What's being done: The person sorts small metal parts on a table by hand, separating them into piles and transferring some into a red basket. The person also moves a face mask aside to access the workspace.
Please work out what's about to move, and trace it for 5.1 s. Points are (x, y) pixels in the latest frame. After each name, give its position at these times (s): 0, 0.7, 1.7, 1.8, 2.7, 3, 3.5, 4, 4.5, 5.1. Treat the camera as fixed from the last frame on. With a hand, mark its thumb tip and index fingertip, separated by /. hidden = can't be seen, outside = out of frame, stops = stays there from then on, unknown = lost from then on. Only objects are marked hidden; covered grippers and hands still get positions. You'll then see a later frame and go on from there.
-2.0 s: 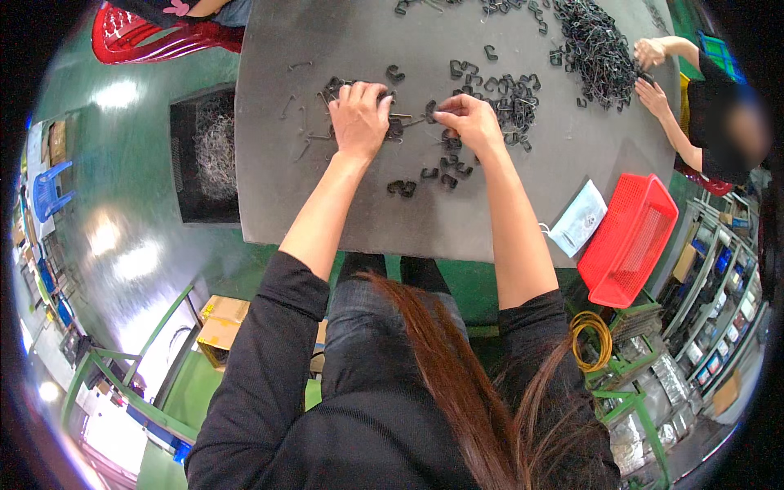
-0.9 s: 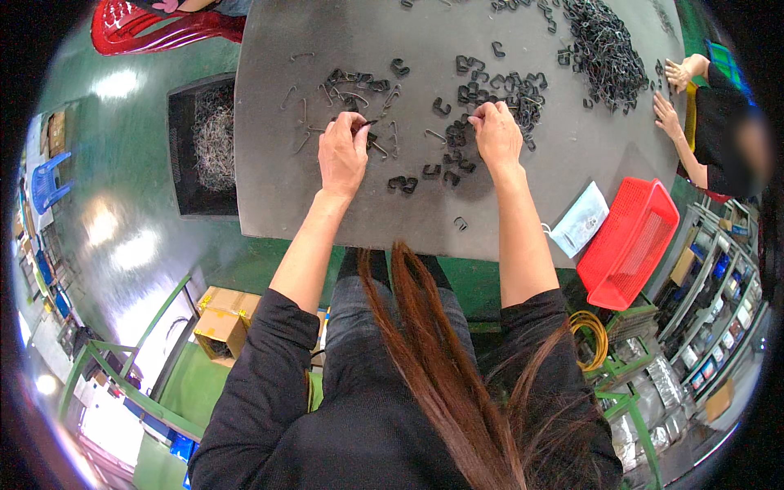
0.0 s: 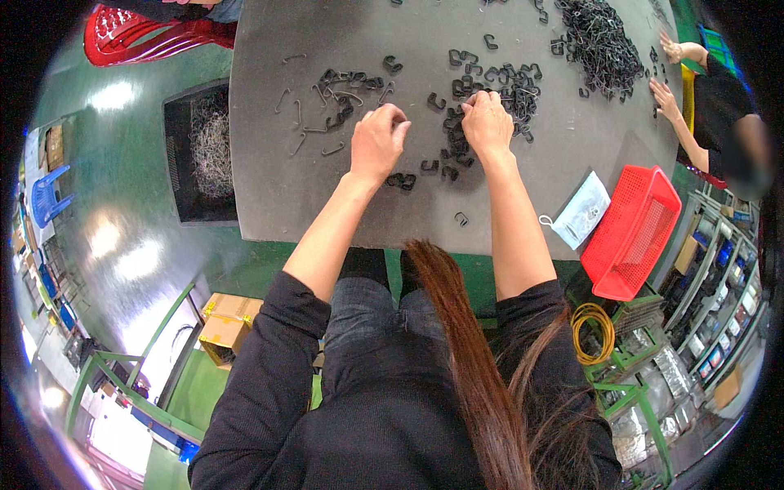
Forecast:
bunch of thin wire scraps: hidden hidden hidden hidden (313, 115) (304, 120) (300, 137) stops
black C-shaped clip: hidden hidden hidden hidden hidden hidden (313, 89) (297, 93) (276, 117) (275, 106)
left hand: (407, 125)/(401, 116) (356, 134)/(350, 118) (343, 122)/(342, 118) (340, 115)/(339, 111) (332, 106)/(337, 85) (337, 128)/(339, 104) (317, 94)/(309, 78) (298, 95)/(297, 97) (272, 116)/(271, 116) (271, 107)/(272, 105)
right hand: (464, 104)/(472, 104) (393, 140)/(404, 132) (409, 154)/(403, 122) (377, 178)/(365, 146) (354, 154)/(342, 126) (407, 138)/(394, 108) (356, 91)/(352, 75) (336, 93)/(337, 77) (296, 106)/(288, 98) (307, 115)/(312, 111)

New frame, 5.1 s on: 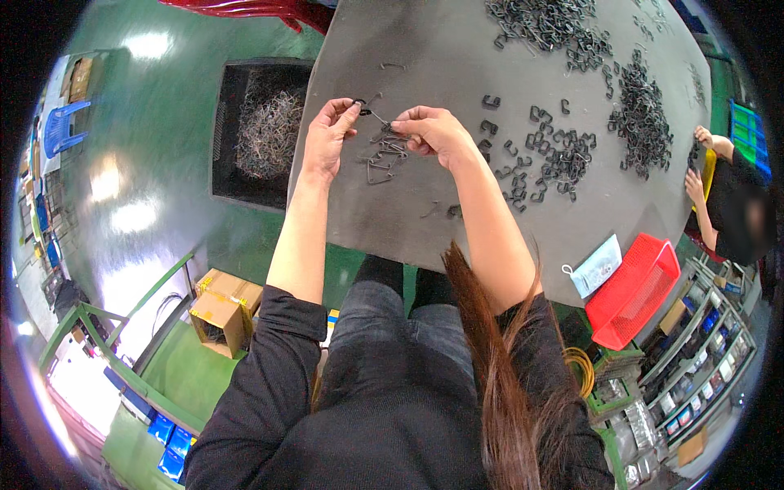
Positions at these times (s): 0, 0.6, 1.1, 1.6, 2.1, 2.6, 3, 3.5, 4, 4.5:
bunch of thin wire scraps: (387, 152) (387, 152) (387, 152) (387, 152) (387, 152) (387, 152) (398, 140) (405, 118) hidden hidden
black C-shaped clip: (360, 107) (399, 118) (408, 127) (380, 145) (429, 153) (434, 136) (462, 131) hidden hidden hidden
left hand: (358, 106)/(356, 103) (395, 115)/(394, 112) (404, 129)/(398, 125) (386, 147)/(378, 148) (424, 154)/(420, 148) (379, 179)/(339, 159) (426, 152)/(389, 121) (450, 122)/(457, 95) (272, 110)/(257, 96) (314, 147)/(314, 118)
right hand: (393, 126)/(396, 123) (418, 149)/(419, 154) (443, 142)/(439, 150) (455, 154)/(456, 154) (442, 151)/(442, 143) (436, 130)/(440, 129) (468, 123)/(472, 124) (507, 140)/(506, 144) (543, 190)/(539, 191) (508, 247)/(511, 253)

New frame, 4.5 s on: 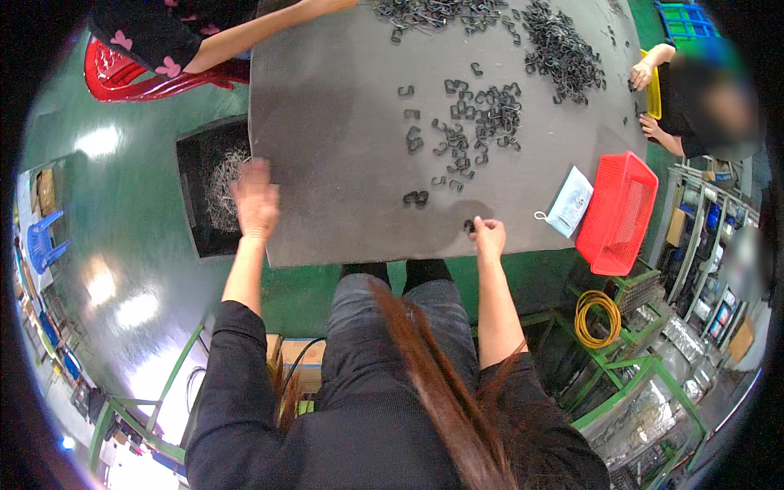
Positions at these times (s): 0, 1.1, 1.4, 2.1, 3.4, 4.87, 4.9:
pile of black C-shaped clips: (480, 120) (453, 107) (441, 100) (439, 103) (435, 103) (459, 93) (459, 93)
tangle of black clips and wires: hidden (512, 133) (500, 133) (455, 166) (414, 174) (412, 182) (411, 183)
left hand: (273, 189)/(264, 163) (436, 132)/(443, 103) (453, 170)/(467, 144) (434, 192)/(447, 166) (394, 210)/(407, 183) stops
right hand: (477, 216)/(483, 220) (486, 160)/(491, 140) (479, 178)/(482, 159) (503, 132)/(502, 113) (431, 160)/(428, 134) (448, 213)/(465, 193) (452, 213)/(469, 193)

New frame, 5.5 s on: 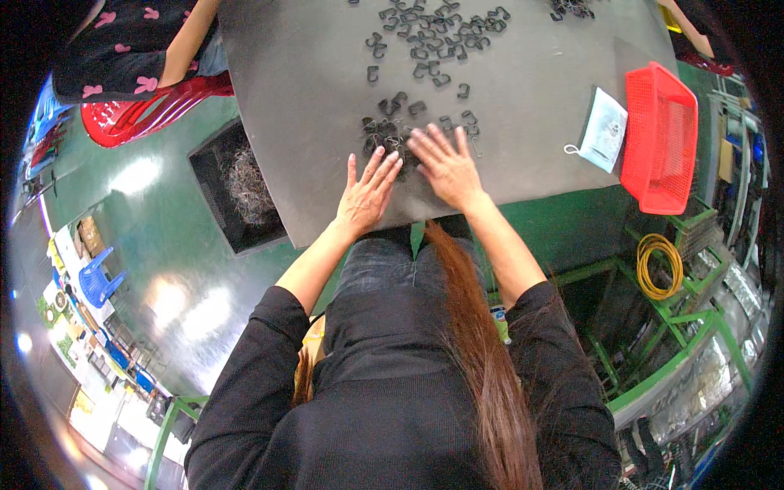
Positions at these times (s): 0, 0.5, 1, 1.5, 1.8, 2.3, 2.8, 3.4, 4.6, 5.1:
pile of black C-shaped clips: (435, 34) (435, 34) (435, 34) (435, 34) (435, 34) (435, 34) (435, 34) (435, 34) (466, 35) (472, 44)
tangle of black clips and wires: (387, 140) (389, 143) (391, 152) (391, 152) (391, 152) (391, 152) (391, 152) (393, 143) (393, 153) (387, 156)
left hand: (388, 189)/(399, 160) (390, 152)/(381, 122) (365, 159)/(362, 128) (402, 103)/(396, 92) (399, 99)/(392, 98) (369, 108)/(365, 110) (356, 101)/(353, 103) (406, 123)/(406, 103) (365, 157)/(353, 142) (331, 128)/(328, 127)
right hand: (422, 167)/(412, 140) (403, 175)/(400, 148) (414, 120)/(389, 103) (444, 106)/(413, 75) (440, 116)/(414, 88) (441, 95)/(417, 66) (423, 124)/(390, 101) (413, 102)/(389, 88) (429, 104)/(426, 78) (385, 145)/(393, 137)

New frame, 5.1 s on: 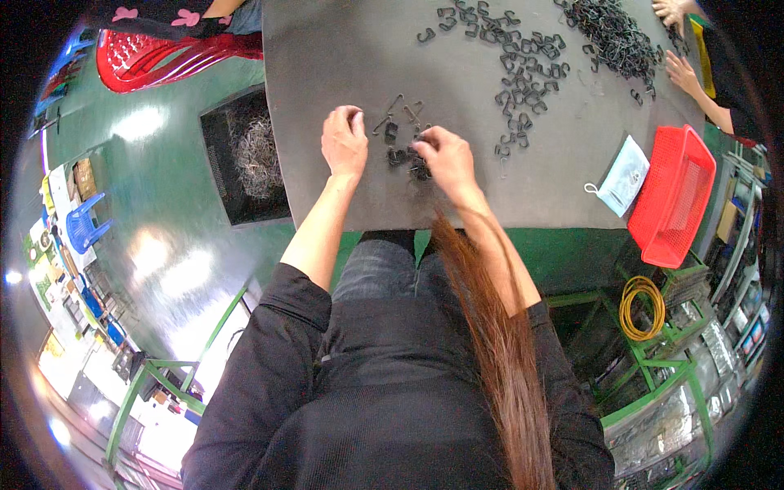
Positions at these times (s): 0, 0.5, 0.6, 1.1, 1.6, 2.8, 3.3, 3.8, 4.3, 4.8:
tangle of black clips and wires: (413, 157) (420, 158) (420, 158) (419, 142) (428, 130) (398, 118) stops
left hand: (361, 115)/(357, 113) (388, 132)/(377, 129) (401, 130)/(391, 125) (388, 142)/(391, 134) (419, 141)/(413, 128) (408, 161)/(404, 155) (378, 116)/(367, 109) (371, 115)/(366, 112) (393, 122)/(393, 113) (369, 112)/(366, 99)
right hand: (414, 145)/(422, 138) (448, 141)/(447, 129) (462, 142)/(463, 130) (432, 160)/(442, 149) (451, 136)/(460, 120) (426, 121)/(431, 117) (444, 116)/(449, 109) (424, 116)/(430, 110) (460, 113)/(466, 109) (406, 153)/(409, 145)

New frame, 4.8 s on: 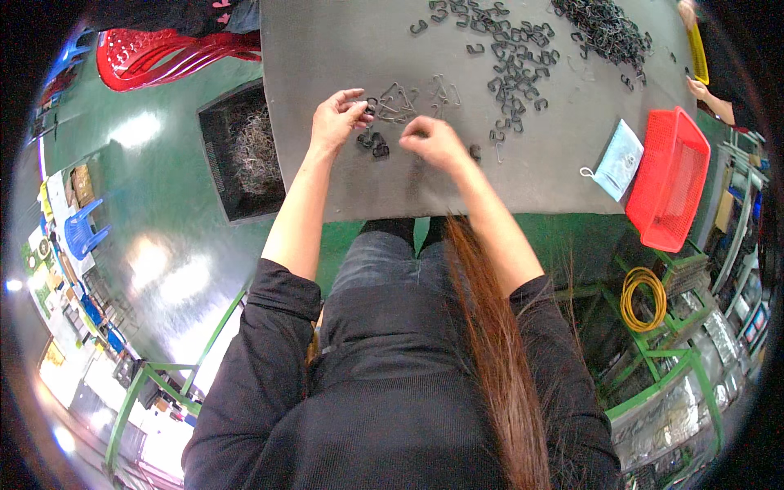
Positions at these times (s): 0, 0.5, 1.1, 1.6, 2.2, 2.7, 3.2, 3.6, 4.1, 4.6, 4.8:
black C-shaped clip: (381, 149) (383, 150) (382, 152) (389, 151) (400, 153) (479, 129) (475, 128) (475, 128) (475, 128) (475, 128) hidden
black C-shaped clip: (365, 141) (365, 141) (365, 141) (368, 143) (359, 136) (368, 128) (372, 121) hidden hidden hidden hidden
left hand: (366, 102)/(362, 91) (345, 110)/(343, 100) (347, 126)/(340, 116) (364, 141)/(357, 135) (356, 127)/(353, 127) (365, 119)/(362, 118) (371, 115)/(366, 109) (373, 103)/(363, 100) (363, 101)/(355, 101) (407, 99)/(406, 96) (427, 155)/(436, 138)
right hand: (403, 142)/(405, 134) (379, 154)/(387, 139) (380, 164)/(390, 151) (389, 161)/(397, 149) (395, 160)/(405, 145) (476, 134)/(485, 123) (388, 128)/(393, 118) (411, 111)/(416, 110) (476, 107)/(474, 104) (488, 152)/(494, 154) (460, 126)/(466, 120)

